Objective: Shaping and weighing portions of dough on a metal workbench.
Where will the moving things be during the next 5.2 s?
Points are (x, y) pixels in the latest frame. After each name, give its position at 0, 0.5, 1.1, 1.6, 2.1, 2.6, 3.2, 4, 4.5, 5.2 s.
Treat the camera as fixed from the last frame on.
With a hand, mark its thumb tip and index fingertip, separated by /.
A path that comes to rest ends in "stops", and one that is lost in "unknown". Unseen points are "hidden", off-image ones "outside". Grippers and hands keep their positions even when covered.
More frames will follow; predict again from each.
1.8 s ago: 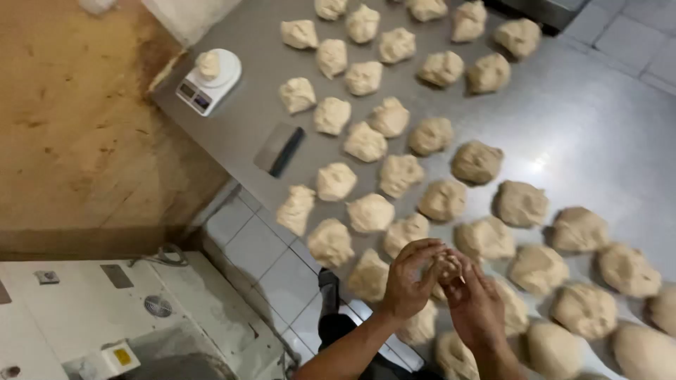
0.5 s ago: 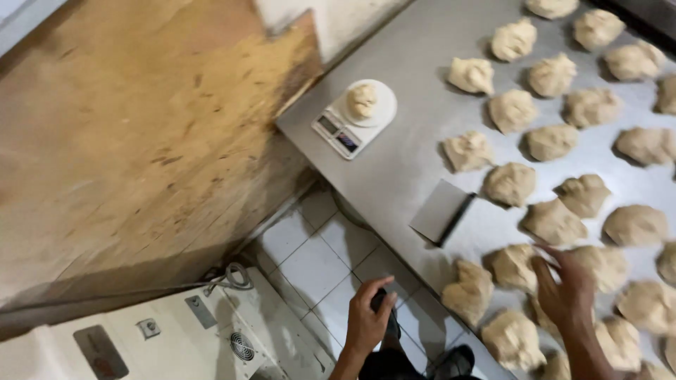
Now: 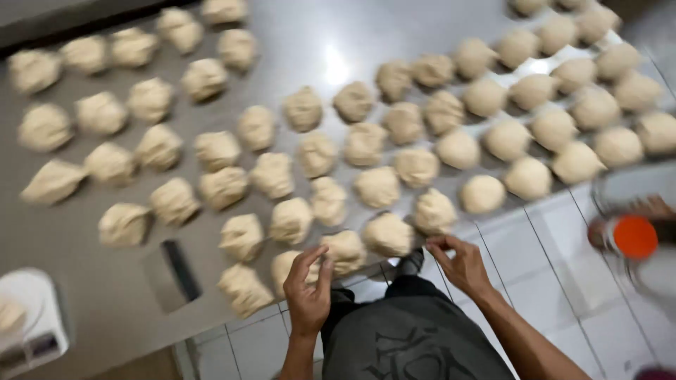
small lump of pinched dough scraps: hidden hidden hidden hidden hidden hidden hidden (543, 119) (524, 103) (499, 81)
left hand: (327, 261)/(324, 248) (464, 207)/(466, 191) (477, 214)/(478, 199) (503, 194)/(504, 175) (485, 214)/(492, 194) (480, 208)/(484, 191) (511, 199)/(514, 183) (504, 165)/(503, 145) (471, 117)/(479, 97) (484, 114)/(475, 104)
right hand: (431, 245)/(433, 240) (466, 223)/(467, 201) (457, 229)/(455, 210) (506, 216)/(507, 208) (484, 213)/(488, 189) (487, 207)/(485, 206) (503, 135)/(502, 142) (548, 105)/(544, 123) (462, 123)/(464, 121) (497, 66)/(494, 83)

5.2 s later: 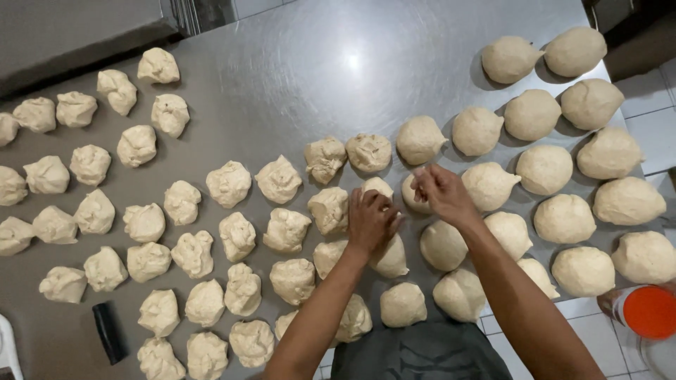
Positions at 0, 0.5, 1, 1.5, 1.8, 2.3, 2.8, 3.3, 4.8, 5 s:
small lump of pinched dough scraps: (420, 188) (423, 160) (425, 129) hidden hidden hidden hidden hidden (404, 283) (406, 292)
left hand: (404, 220)/(395, 207) (382, 174)/(381, 150) (389, 161)/(389, 139) (326, 160)/(325, 143) (321, 164)/(321, 143) (334, 161)/(329, 142) (343, 169)/(330, 144) (348, 196)/(339, 166) (359, 257)/(360, 238) (361, 285)/(352, 249)
right hand: (418, 172)/(417, 186) (390, 151)/(386, 145) (435, 115)/(427, 131) (345, 144)/(336, 142) (339, 147)/(339, 152) (338, 155)/(333, 151) (358, 167)/(368, 171) (354, 174)/(360, 176) (404, 262)/(405, 284) (383, 304)/(387, 308)

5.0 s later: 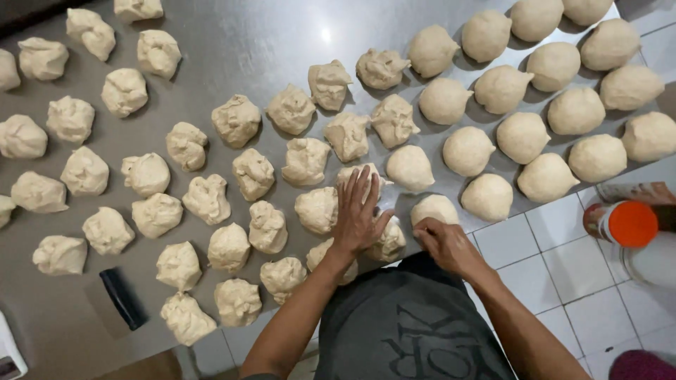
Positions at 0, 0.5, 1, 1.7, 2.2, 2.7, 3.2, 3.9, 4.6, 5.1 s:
small lump of pinched dough scraps: (441, 210) (449, 231) (456, 251) hidden hidden hidden hidden (340, 162) (334, 161) (329, 160)
left hand: (393, 214)/(380, 177) (405, 253)/(414, 223) (408, 249)/(409, 226) (358, 267)/(355, 237) (365, 273)/(361, 246) (330, 232)/(338, 205) (340, 231)/(344, 217) (328, 173)/(326, 158) (340, 243)/(337, 221) (323, 171)/(327, 153)
right hand: (417, 229)/(420, 235) (409, 241)/(407, 235) (458, 234)/(457, 248) (356, 252)/(356, 245) (386, 223)/(387, 239) (349, 215)/(353, 215) (359, 169)/(357, 182) (336, 165)/(336, 168) (336, 173)/(334, 161) (335, 163)/(337, 159)

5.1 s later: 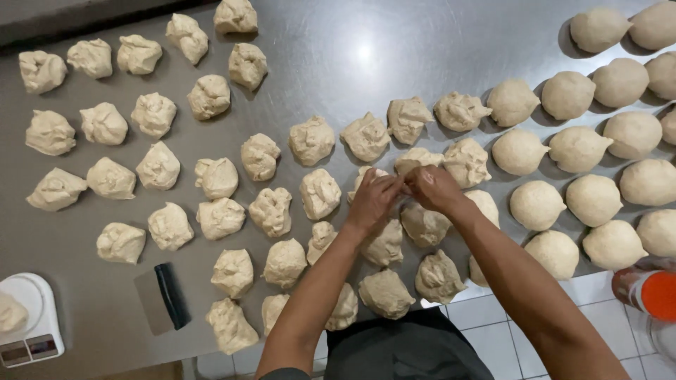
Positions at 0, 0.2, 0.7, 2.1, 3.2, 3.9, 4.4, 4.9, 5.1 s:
small lump of pinched dough scraps: (405, 185) (403, 185) (399, 146) hidden hidden hidden (408, 257) (400, 292) (396, 308)
left hand: (397, 194)/(403, 177) (392, 189)/(399, 181) (389, 196)/(396, 172) (323, 157)/(320, 124) (344, 196)/(344, 172) (360, 259)/(361, 229) (359, 249)/(362, 236) (372, 318)/(377, 291) (376, 319)/(376, 296)
right hand: (409, 188)/(409, 184) (402, 186)/(413, 188) (394, 145)/(395, 136) (333, 149)/(326, 141) (346, 184)/(347, 185) (364, 252)/(364, 241) (406, 251)/(406, 266) (380, 314)/(379, 297) (380, 305)/(377, 302)

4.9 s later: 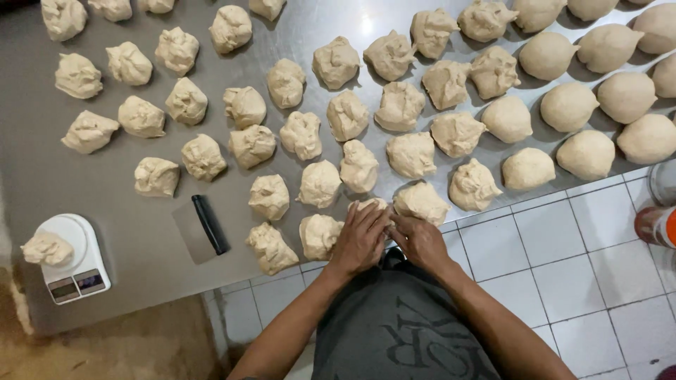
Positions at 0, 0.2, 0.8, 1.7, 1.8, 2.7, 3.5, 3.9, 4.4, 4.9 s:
small lump of pinched dough scraps: (411, 208) (406, 224) (395, 262) (348, 249) (378, 239) (331, 201) (332, 156) (332, 133) (311, 116) (292, 101)
left hand: (382, 235)/(389, 206) (385, 237)/(387, 214) (368, 261)/(365, 239) (342, 252)/(347, 240) (339, 254)/(343, 246) (321, 205)/(324, 188) (298, 160)/(298, 131) (300, 164)/(303, 152) (275, 115)/(275, 96) (280, 109)/(279, 96)
right hand: (390, 230)/(390, 216) (390, 225)/(386, 223) (395, 258)/(395, 267) (348, 249)/(350, 249) (371, 240)/(370, 250) (329, 201)/(334, 202) (314, 141)/(305, 139) (324, 129)/(324, 140) (283, 102)/(287, 96) (289, 103)/(297, 111)

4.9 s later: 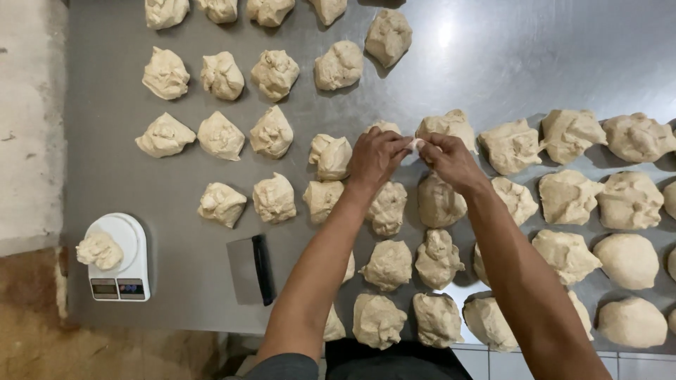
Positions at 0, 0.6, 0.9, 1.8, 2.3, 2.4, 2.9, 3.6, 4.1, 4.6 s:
small lump of pinched dough scraps: (419, 146) hidden hidden hidden (448, 227) (428, 247) hidden hidden hidden (382, 375)
left hand: (407, 153)/(410, 139) (353, 160)/(341, 129) (354, 164)/(347, 133) (381, 206)/(385, 177) (390, 205)/(391, 183) (395, 229)/(381, 183) (391, 283)/(402, 260) (382, 327)/(391, 307) (388, 342)/(401, 333) outside/(396, 366)
right hand: (417, 148)/(420, 156) (364, 137)/(360, 130) (361, 151)/(362, 146) (400, 186)/(393, 185) (455, 210)/(441, 220) (437, 233)/(430, 243) (397, 278)/(401, 271) (399, 344)/(403, 336) (395, 338)/(396, 333) (417, 366)/(381, 363)

